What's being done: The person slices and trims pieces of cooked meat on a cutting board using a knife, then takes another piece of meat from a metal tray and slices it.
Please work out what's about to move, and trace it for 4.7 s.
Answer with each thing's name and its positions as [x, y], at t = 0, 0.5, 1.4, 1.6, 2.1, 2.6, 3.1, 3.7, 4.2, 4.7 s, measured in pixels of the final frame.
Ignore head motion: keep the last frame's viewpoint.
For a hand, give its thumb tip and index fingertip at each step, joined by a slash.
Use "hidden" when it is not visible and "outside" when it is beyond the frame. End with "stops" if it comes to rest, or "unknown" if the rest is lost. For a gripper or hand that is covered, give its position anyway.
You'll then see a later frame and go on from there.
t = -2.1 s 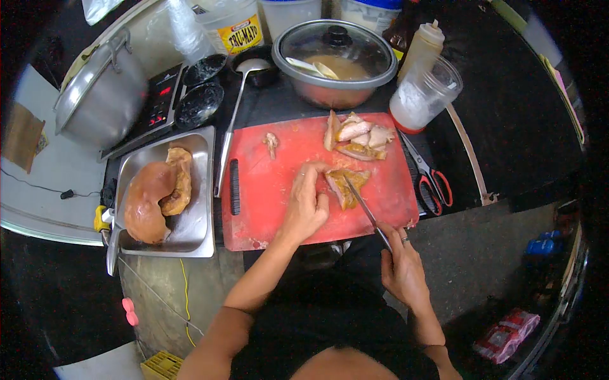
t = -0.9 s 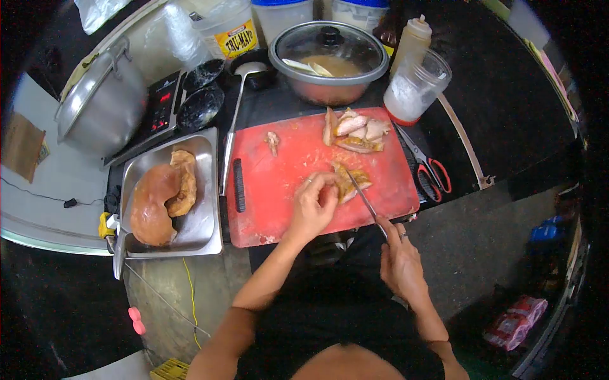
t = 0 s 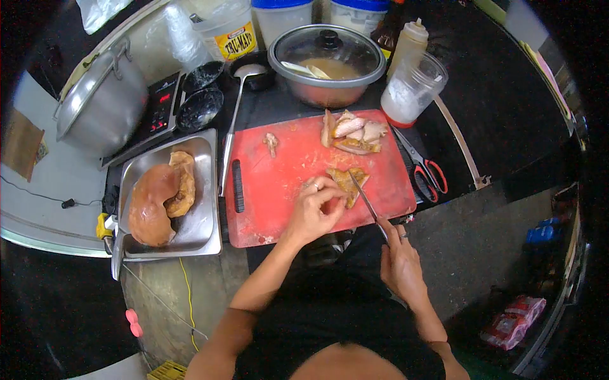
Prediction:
steel kitchen knife: [370, 207] [370, 207] [370, 207] [369, 207] [365, 202] [369, 209] [361, 195] [364, 200] [387, 220] [390, 214]
small browned meat piece: [347, 183] [349, 184] [351, 185] [350, 185] [350, 184] [350, 185] [350, 183] [349, 182] [331, 179] [310, 172]
left hand: [341, 203]/[343, 194] [327, 192]/[327, 176] [352, 201]/[344, 182] [352, 201]/[347, 185] [351, 201]/[346, 188] [351, 200]/[345, 188] [350, 198]/[344, 187] [345, 196]/[341, 180] [331, 190]/[331, 170] [304, 166]/[310, 155]
right hand: [388, 248]/[385, 218] [389, 249]/[386, 220] [389, 250]/[385, 217] [389, 248]/[384, 217] [382, 239]/[378, 212] [384, 255]/[381, 220] [378, 239]/[373, 202] [382, 239]/[376, 211] [400, 254]/[399, 228] [398, 247]/[400, 222]

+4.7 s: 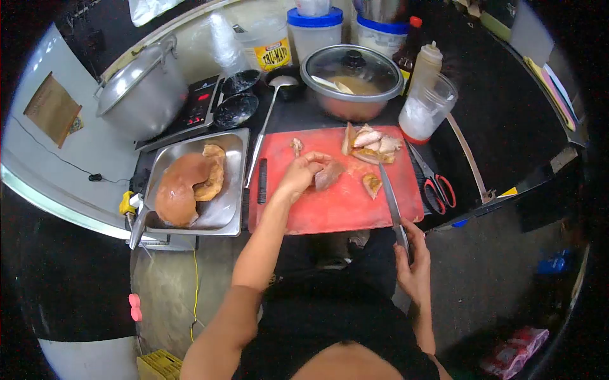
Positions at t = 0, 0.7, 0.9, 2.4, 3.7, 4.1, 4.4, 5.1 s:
steel kitchen knife: [395, 215] [401, 208] [419, 207] [424, 203] [325, 155] [335, 145] [332, 146] [337, 149]
small browned meat piece: [328, 175] [343, 169] [363, 156] hidden hidden hidden hidden hidden
left hand: [324, 168]/[330, 159] [344, 176]/[346, 160] [359, 163]/[365, 151] [400, 164]/[401, 159] [296, 147]/[293, 151] [295, 145]/[291, 136] [238, 154]/[230, 146] [216, 163]/[206, 158]
right hand: [401, 247]/[404, 223] [405, 242]/[409, 219] [417, 241]/[424, 219] [421, 243]/[428, 220] [336, 176]/[331, 154] [346, 174]/[345, 155] stops

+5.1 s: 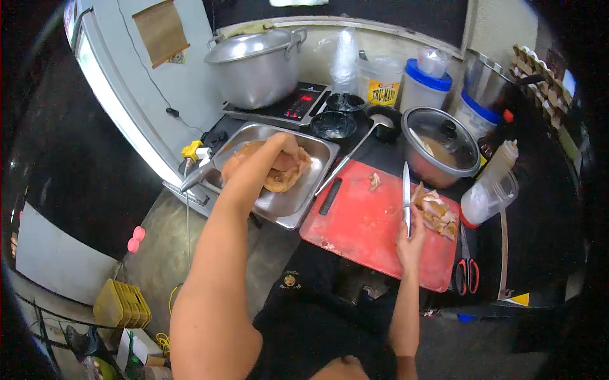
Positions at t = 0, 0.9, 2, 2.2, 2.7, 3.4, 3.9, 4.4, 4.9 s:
steel kitchen knife: [406, 199] [407, 200] [374, 237] [371, 236] [371, 236] [366, 230] [360, 222] [370, 248] [405, 266]
large golden cooked meat slab: [286, 169] [322, 131] [382, 214] [378, 214] [376, 212] [374, 211] [374, 210] [376, 211] [388, 217]
left hand: [295, 161]/[288, 152] [318, 110]/[319, 101] [351, 224]/[354, 215] [347, 227]/[350, 220] [346, 226]/[354, 217] [349, 231]/[351, 221] [350, 231]/[349, 222] [349, 230]/[348, 214] [343, 233]/[349, 219]
right hand: [405, 223]/[410, 207] [405, 223]/[413, 206] [386, 268]/[386, 246] [385, 268]/[383, 247] [387, 269]/[383, 251] [380, 261]/[377, 239] [372, 256]/[369, 230] [389, 291]/[387, 267] [410, 300]/[416, 281]

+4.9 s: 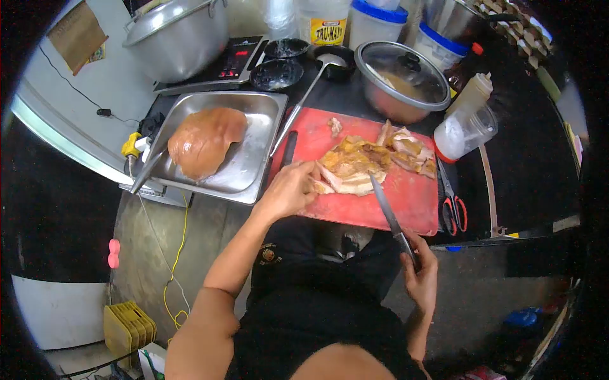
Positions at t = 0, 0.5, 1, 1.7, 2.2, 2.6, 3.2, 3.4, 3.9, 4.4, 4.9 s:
steel kitchen knife: [391, 218] [402, 216] [422, 204] [417, 145] [406, 160] [392, 155] [406, 151] [410, 155] [400, 156] [400, 157] [407, 154]
meat slice with brown skin: [319, 185] [340, 160] [362, 152] [392, 141] [391, 150] stops
left hand: [313, 194]/[315, 177] [349, 164]/[348, 155] [344, 158]/[347, 143] [397, 140]/[400, 134] [391, 140]/[396, 131] [392, 150]/[395, 141] [393, 155]/[397, 148] stops
right hand: [404, 255]/[407, 234] [407, 251]/[411, 232] [411, 234]/[424, 216] [420, 169]/[426, 143] [406, 175]/[408, 153] [398, 173]/[408, 145] [410, 168]/[412, 149] [410, 171]/[415, 150] [405, 174]/[406, 153] [405, 172]/[409, 148] [411, 172]/[413, 151]

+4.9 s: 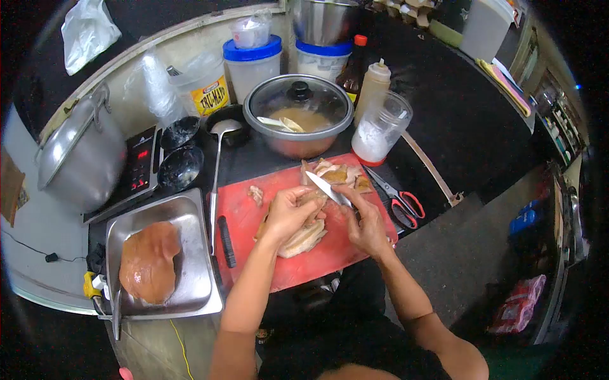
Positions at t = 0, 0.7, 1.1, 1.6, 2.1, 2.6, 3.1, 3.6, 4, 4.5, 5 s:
steel kitchen knife: [334, 194] [328, 197] [329, 200] [337, 196] [330, 202] [331, 209] [343, 194] [333, 210] [334, 206] [335, 206] [339, 202]

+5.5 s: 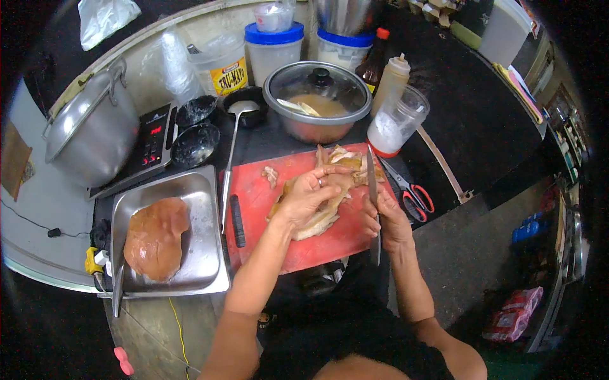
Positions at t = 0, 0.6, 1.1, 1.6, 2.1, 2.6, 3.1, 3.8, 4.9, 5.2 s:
steel kitchen knife: [373, 195] [356, 188] [353, 194] [350, 193] [362, 187] [352, 191] [352, 194] [361, 190] [359, 188] [351, 191]
right hand: [382, 198]/[368, 183] [362, 199]/[361, 179] [362, 206]/[360, 183] [358, 204]/[354, 186] [366, 202]/[365, 182] [359, 201]/[357, 183] [358, 204]/[357, 183] [365, 202]/[364, 185] [361, 202]/[362, 183] [356, 205]/[357, 185]

